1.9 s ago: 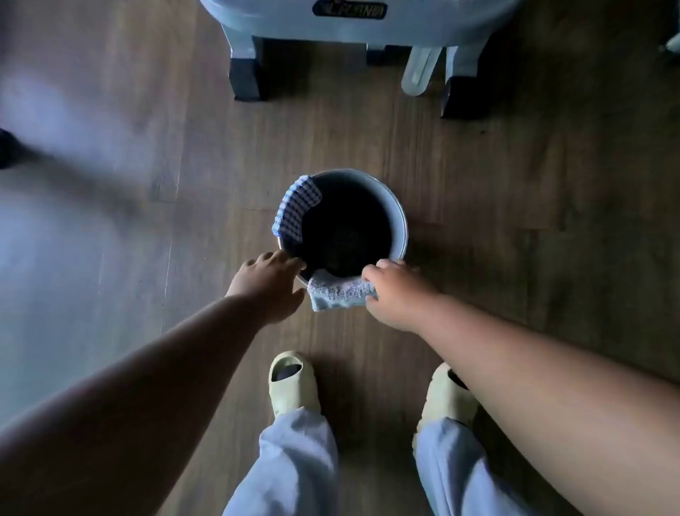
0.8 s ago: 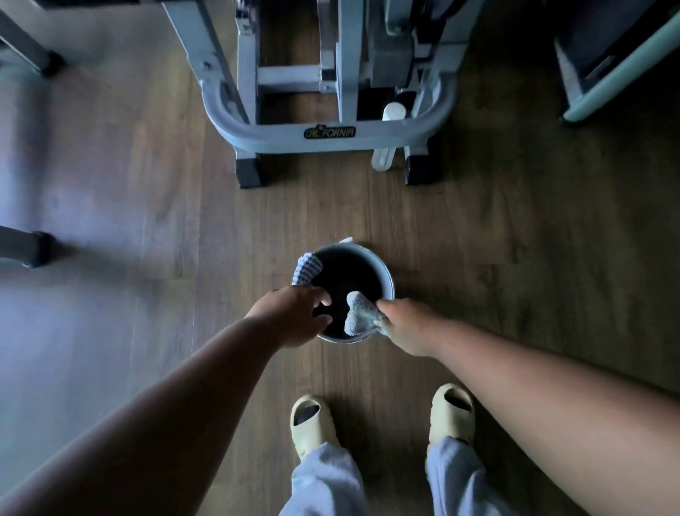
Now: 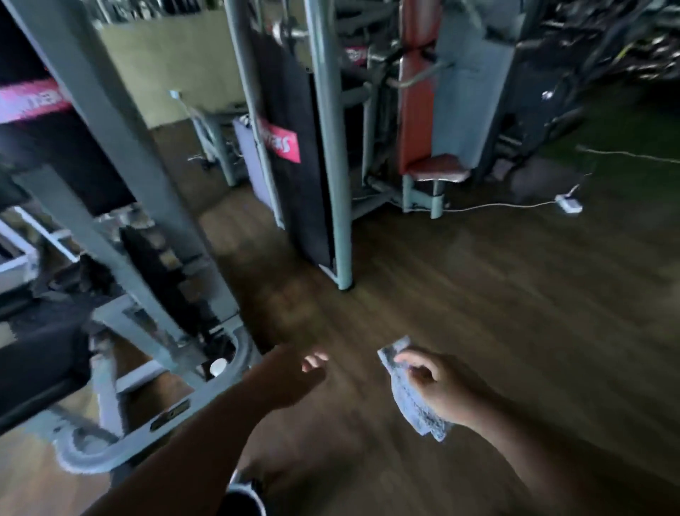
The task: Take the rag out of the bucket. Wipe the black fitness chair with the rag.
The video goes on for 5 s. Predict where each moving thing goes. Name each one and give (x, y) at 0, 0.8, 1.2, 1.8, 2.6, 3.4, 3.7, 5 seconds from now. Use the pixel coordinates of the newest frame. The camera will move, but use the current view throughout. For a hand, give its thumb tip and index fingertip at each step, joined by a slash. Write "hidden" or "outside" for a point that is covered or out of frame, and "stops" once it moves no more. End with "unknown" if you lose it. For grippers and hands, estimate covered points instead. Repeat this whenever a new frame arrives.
light gray rag: (412, 392) (582, 179) (668, 147) outside outside outside outside (593, 61)
left hand: (323, 369)/(330, 361) (531, 165)/(529, 164) (612, 128)/(609, 130) (679, 97)/(678, 98) outside outside outside (573, 74)/(562, 76)
right hand: (409, 370)/(393, 364) (578, 170)/(569, 164) (665, 136)/(658, 130) outside outside outside outside (594, 59)/(590, 57)

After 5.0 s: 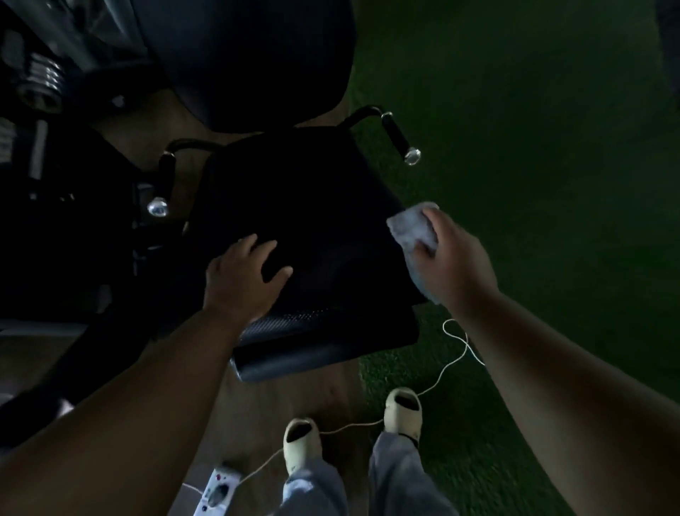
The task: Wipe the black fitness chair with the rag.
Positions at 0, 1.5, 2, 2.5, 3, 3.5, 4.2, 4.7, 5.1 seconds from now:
light gray rag: (415, 243) (379, 269) (344, 268) (346, 259) (329, 211) (309, 211) (347, 205) (310, 191) (312, 155)
left hand: (288, 266)/(272, 240) (285, 265)/(268, 240) (283, 266)/(268, 241) (285, 267)/(269, 244) (254, 212)/(242, 188) (255, 212)/(243, 191) (257, 213)/(243, 189) (261, 180)/(249, 161) (260, 180)/(247, 161)
right hand: (415, 242)/(426, 208) (373, 295)/(361, 265) (348, 296)/(332, 268) (332, 259)/(319, 241) (318, 201)/(309, 188) (300, 204)/(293, 186) (337, 210)/(324, 192) (317, 194)/(295, 188) (307, 151)/(300, 140)

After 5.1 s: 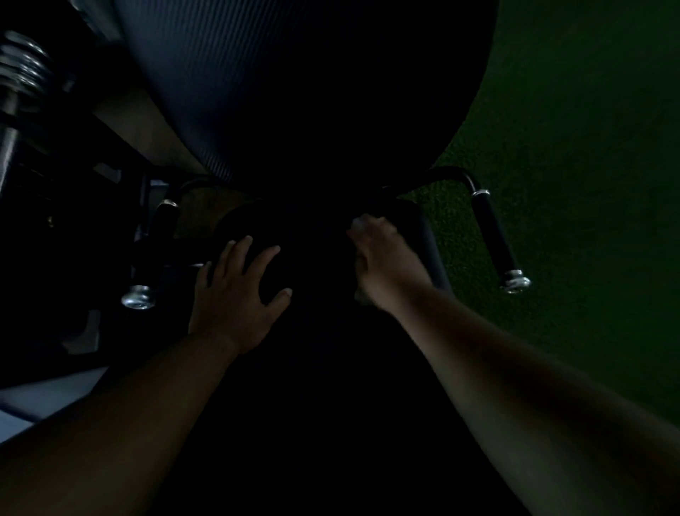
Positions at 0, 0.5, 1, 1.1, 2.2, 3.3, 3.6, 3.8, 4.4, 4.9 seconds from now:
light gray rag: (368, 253) (341, 256) (364, 224) (373, 236) (378, 215) (291, 216) (236, 249) (237, 248) (251, 234) (259, 222)
left hand: (285, 289)/(273, 244) (284, 288)/(273, 245) (284, 288)/(272, 245) (285, 288)/(274, 244) (257, 292)/(253, 254) (253, 295)/(228, 249) (245, 294)/(213, 246) (222, 261)/(207, 232) (254, 242)/(253, 213) (264, 226)/(264, 208)
right hand: (362, 249)/(354, 223) (335, 255)/(324, 231) (354, 215)/(354, 200) (371, 237)/(354, 218) (385, 223)/(384, 215) (285, 233)/(296, 212) (233, 235)/(237, 227) (329, 240)/(329, 216) (351, 235)/(350, 211) (348, 235)/(349, 214)

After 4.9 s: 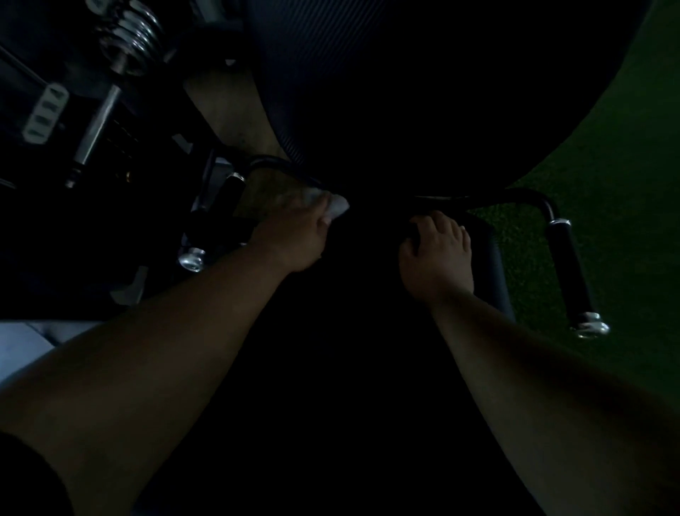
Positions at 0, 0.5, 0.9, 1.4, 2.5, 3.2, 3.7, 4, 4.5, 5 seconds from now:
light gray rag: (321, 210) (274, 249) (314, 229) (355, 251) (232, 305) (350, 390) (373, 408) (232, 389) (246, 370) (271, 383)
left hand: (326, 214)/(327, 197) (288, 262)/(272, 229) (333, 248)/(336, 223) (364, 274)/(378, 252) (243, 313)/(225, 285) (350, 424)/(364, 364) (378, 440)/(386, 380) (240, 417)/(236, 365) (249, 398)/(252, 346) (273, 410)/(284, 356)
right hand: (410, 238)/(413, 218) (403, 241)/(412, 216) (408, 304)/(425, 258) (417, 300)/(428, 259) (429, 309)/(426, 262) (440, 373)/(441, 324) (449, 461)/(459, 397) stops

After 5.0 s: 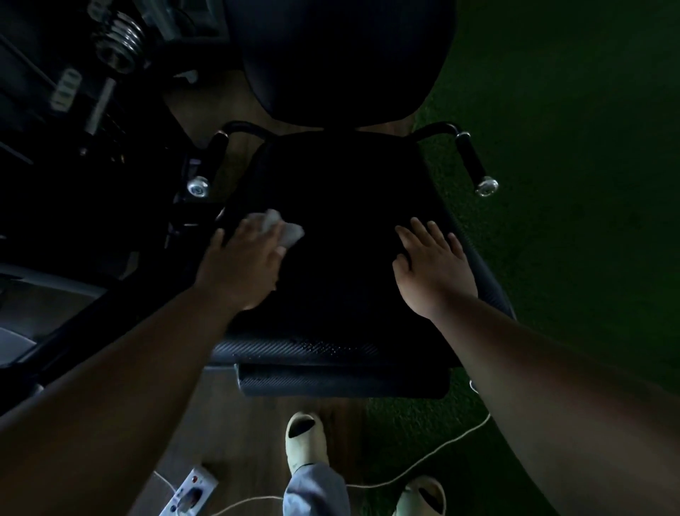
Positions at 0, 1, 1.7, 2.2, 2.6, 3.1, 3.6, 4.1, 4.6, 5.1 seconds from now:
light gray rag: (273, 234) (203, 241) (316, 310) (219, 290) (414, 305) (213, 239) (276, 266) (415, 280) (439, 270) (373, 310)
left hand: (277, 249)/(280, 219) (206, 237)/(205, 244) (322, 336)/(319, 295) (231, 308)/(223, 283) (422, 340)/(417, 303) (218, 248)/(215, 240) (278, 287)/(282, 257) (431, 302)/(420, 266) (273, 295)/(262, 272) (260, 299)/(258, 267)
right hand: (401, 253)/(401, 222) (400, 255)/(399, 224) (399, 256)/(399, 224) (401, 254)/(400, 225) (420, 239)/(405, 229) (403, 255)/(405, 229) (427, 276)/(426, 240) (497, 251)/(482, 244) (436, 260)/(435, 236) (370, 325)/(357, 289)

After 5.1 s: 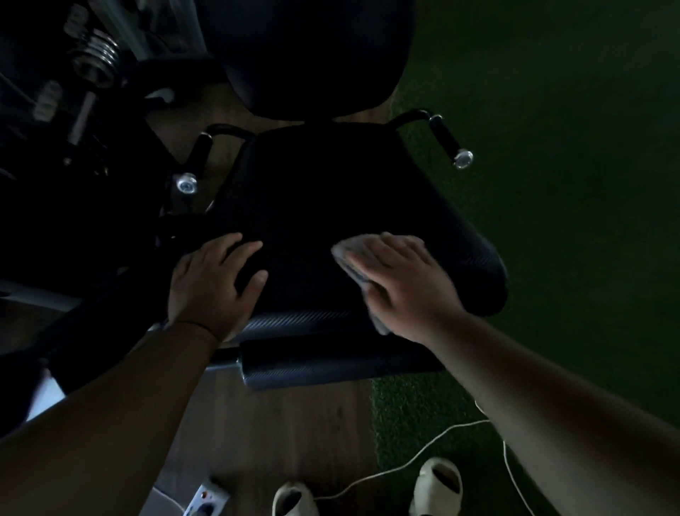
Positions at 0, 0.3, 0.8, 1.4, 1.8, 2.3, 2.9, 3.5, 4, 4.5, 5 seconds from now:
light gray rag: (370, 271) (445, 259) (440, 271) (457, 300) (333, 301) (359, 298) (350, 306) (219, 316) (281, 303) (187, 309) (319, 294)
left hand: (260, 272)/(255, 245) (261, 272)/(256, 245) (228, 286)/(227, 253) (229, 285)/(234, 265) (227, 293)/(229, 264) (230, 285)/(235, 265) (374, 335)/(370, 295) (244, 330)/(229, 297) (302, 320)/(291, 287) (228, 342)/(186, 288) (362, 338)/(339, 286)
right hand: (369, 284)/(353, 254) (447, 256)/(443, 227) (442, 273)/(440, 246) (450, 316)/(464, 280) (310, 322)/(308, 287) (338, 318)/(339, 279) (397, 318)/(393, 273) (423, 279)/(424, 254) stops

